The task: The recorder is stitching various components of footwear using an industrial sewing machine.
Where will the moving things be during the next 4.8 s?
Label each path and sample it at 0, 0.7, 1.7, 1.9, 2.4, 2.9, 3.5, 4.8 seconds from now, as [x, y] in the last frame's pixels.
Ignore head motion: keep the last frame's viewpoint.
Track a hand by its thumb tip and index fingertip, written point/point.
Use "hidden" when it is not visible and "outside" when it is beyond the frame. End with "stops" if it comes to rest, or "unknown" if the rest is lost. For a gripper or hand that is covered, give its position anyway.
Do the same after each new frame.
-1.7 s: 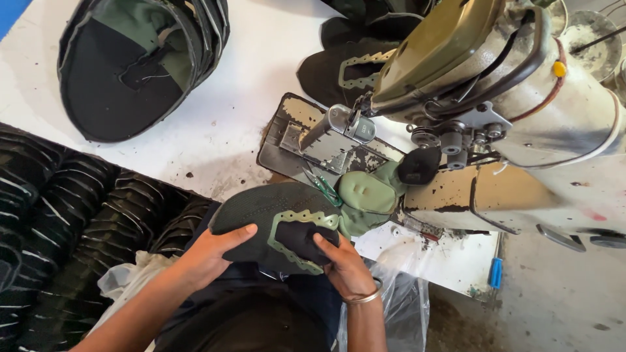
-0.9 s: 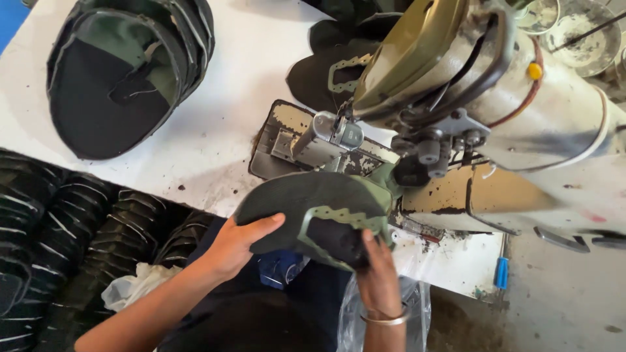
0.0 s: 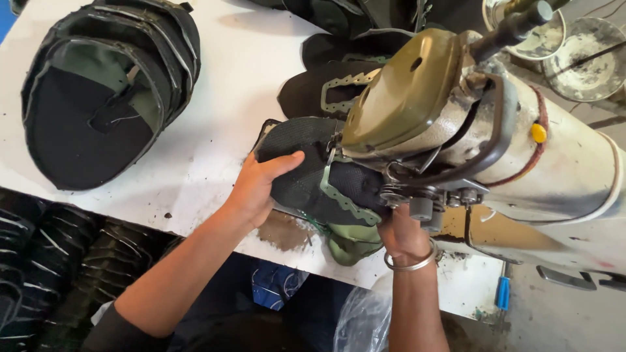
black shoe upper with green trim: [318, 171] [304, 177] [314, 170] [319, 165] [323, 161] [319, 131] [336, 65] [309, 109]
black and green shoe tongue: [355, 184] [349, 175] [355, 166] [360, 164] [360, 158] hidden hidden hidden
left hand: [296, 155]/[302, 142] [309, 183]/[306, 166] [314, 164]/[309, 142] [318, 170]/[316, 154] [320, 164]/[317, 153] [316, 127]/[323, 130] [328, 64]/[337, 60] [306, 135]/[279, 101]
right hand: [404, 182]/[393, 164] [525, 270]/[539, 272] [533, 270]/[537, 271] [498, 275]/[508, 277] outside outside outside [408, 159]/[426, 133]

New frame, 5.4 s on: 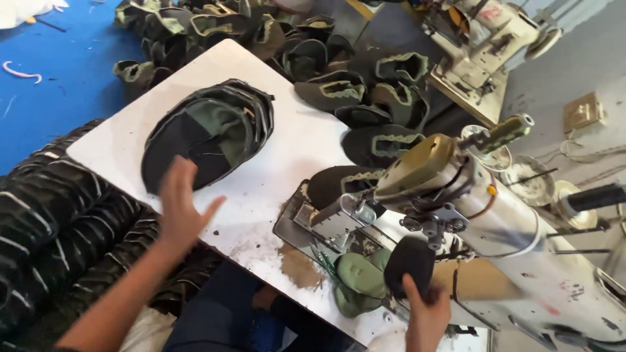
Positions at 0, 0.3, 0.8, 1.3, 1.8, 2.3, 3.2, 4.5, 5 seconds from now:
black shoe upper with green trim: [199, 145] [195, 141] [247, 241] [277, 283] [285, 287] [286, 291] [312, 268] [345, 205] [345, 204]
black and green shoe tongue: [410, 266] [356, 308] [352, 312] [332, 307] [319, 310] [314, 306] [335, 294] [368, 216] [368, 212]
left hand: [222, 201]/[194, 169] [153, 192]/[161, 165] [195, 234]/[203, 223] [240, 271]/[250, 260] [256, 284]/[274, 288] [257, 287]/[275, 291] [285, 263]/[297, 262] [335, 219]/[334, 211] [337, 213]/[337, 207]
right hand: [407, 280]/[422, 275] [369, 319]/[369, 313] [370, 317]/[367, 300] [339, 302]/[331, 296] [333, 310]/[324, 296] [326, 302]/[319, 288] [368, 281]/[347, 269] [405, 255]/[399, 256] [456, 287]/[483, 296]

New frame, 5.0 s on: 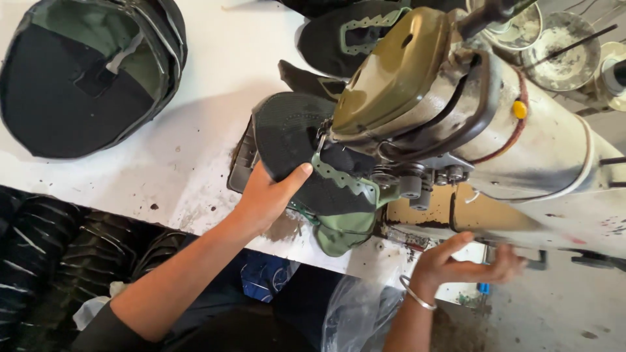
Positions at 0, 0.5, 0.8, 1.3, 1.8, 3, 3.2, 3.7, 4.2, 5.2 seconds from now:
black shoe upper with green trim: [313, 156] [318, 154] [320, 149] [319, 151] [328, 143] [324, 61] [307, 94] [301, 99] stops
black shoe upper with green trim: [83, 78] [83, 78] [83, 78] [83, 78] [83, 78] [83, 78] [83, 78] [83, 78] [68, 95] [267, 259]
black and green shoe tongue: [347, 161] [352, 161] [354, 153] [354, 158] [364, 150] [337, 101] [333, 94] [327, 106] stops
black and green shoe tongue: [351, 220] [351, 220] [351, 220] [351, 220] [351, 220] [351, 220] [351, 220] [394, 232] [351, 262] [315, 278]
left hand: [307, 168]/[307, 156] [312, 167]/[309, 154] [315, 153]/[314, 133] [313, 160]/[309, 146] [315, 137]/[321, 129] [313, 64]/[308, 49] [302, 100]/[287, 68] [141, 155]/[85, 117] [17, 170]/[9, 152] [218, 264]/[246, 251]
right hand: [468, 233]/[503, 242] [502, 228]/[535, 240] [499, 226]/[534, 239] [541, 258]/[545, 257] outside outside [396, 239]/[415, 223] [387, 233]/[397, 222] [365, 270]/[373, 247] [330, 281]/[321, 262]

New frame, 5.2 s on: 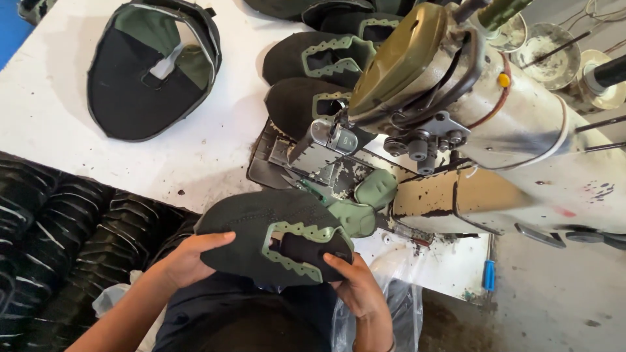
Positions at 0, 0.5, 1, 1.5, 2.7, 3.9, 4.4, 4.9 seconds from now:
black shoe upper with green trim: [271, 238] [277, 241] [283, 239] [315, 169] [313, 146] [321, 135] [320, 131] [324, 124]
black and green shoe tongue: [315, 251] [311, 255] [312, 252] [348, 180] [347, 148] [353, 136] [353, 135] hidden
left hand: [230, 232]/[254, 226] [240, 236]/[262, 229] [247, 228]/[266, 222] [286, 146]/[303, 147] [309, 156]/[310, 142] [317, 138]/[314, 125] [312, 137]/[298, 107] [313, 124]/[321, 119]
right hand: [328, 255]/[320, 242] [320, 254]/[312, 242] [339, 239]/[325, 231] [381, 175]/[362, 171] [460, 211]/[474, 208] [503, 223]/[502, 232] [612, 257]/[599, 279] outside

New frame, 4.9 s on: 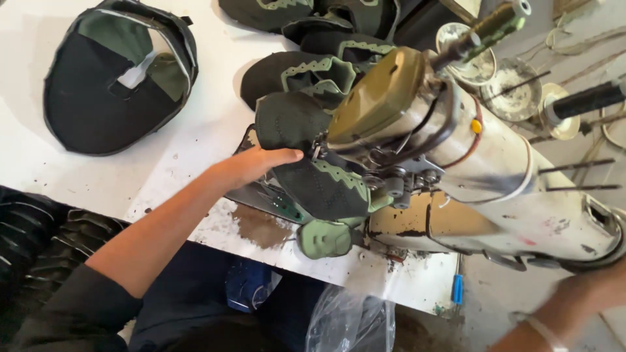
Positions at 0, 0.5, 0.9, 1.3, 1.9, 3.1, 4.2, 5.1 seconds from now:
black shoe upper with green trim: [309, 156] [299, 120] [311, 102] [289, 123] stops
black shoe upper with green trim: [117, 83] [117, 83] [117, 83] [117, 83] [117, 83] [117, 83] [89, 177] [266, 273]
black and green shoe tongue: [325, 239] [325, 239] [325, 239] [325, 239] [325, 239] [343, 259] [338, 284] [318, 295]
sewing machine handwheel: [606, 249] [610, 248] [616, 262] outside outside outside outside hidden
left hand: [297, 155]/[305, 148] [291, 121]/[291, 138] [309, 95]/[301, 92] [283, 130]/[280, 120] [275, 131]/[256, 112] [256, 173]/[242, 154] [48, 198]/[48, 196] [218, 259]/[231, 245]
right hand: [625, 269]/outside outside/[609, 261] [618, 292]/[615, 279] [392, 248]/[406, 241] [340, 146]/[352, 140] [342, 250]/[372, 238] [334, 276]/[347, 269] [324, 286]/[317, 273]

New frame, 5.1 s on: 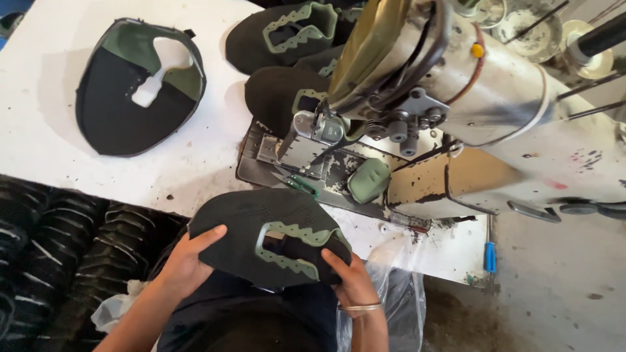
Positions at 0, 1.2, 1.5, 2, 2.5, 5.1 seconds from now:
black shoe upper with green trim: [264, 238] [277, 233] [301, 167] [301, 117] [294, 118] [293, 79]
black and green shoe tongue: [315, 254] [311, 249] [335, 195] [333, 143] [329, 139] hidden
left hand: [218, 228]/[232, 217] [244, 231]/[261, 225] [265, 171]/[281, 166] [273, 120]/[283, 115] [292, 150]/[292, 139] [289, 79]/[294, 83]
right hand: [326, 251]/[321, 240] [340, 238]/[322, 232] [372, 186]/[357, 180] [380, 128]/[359, 123] [403, 177]/[412, 165] outside

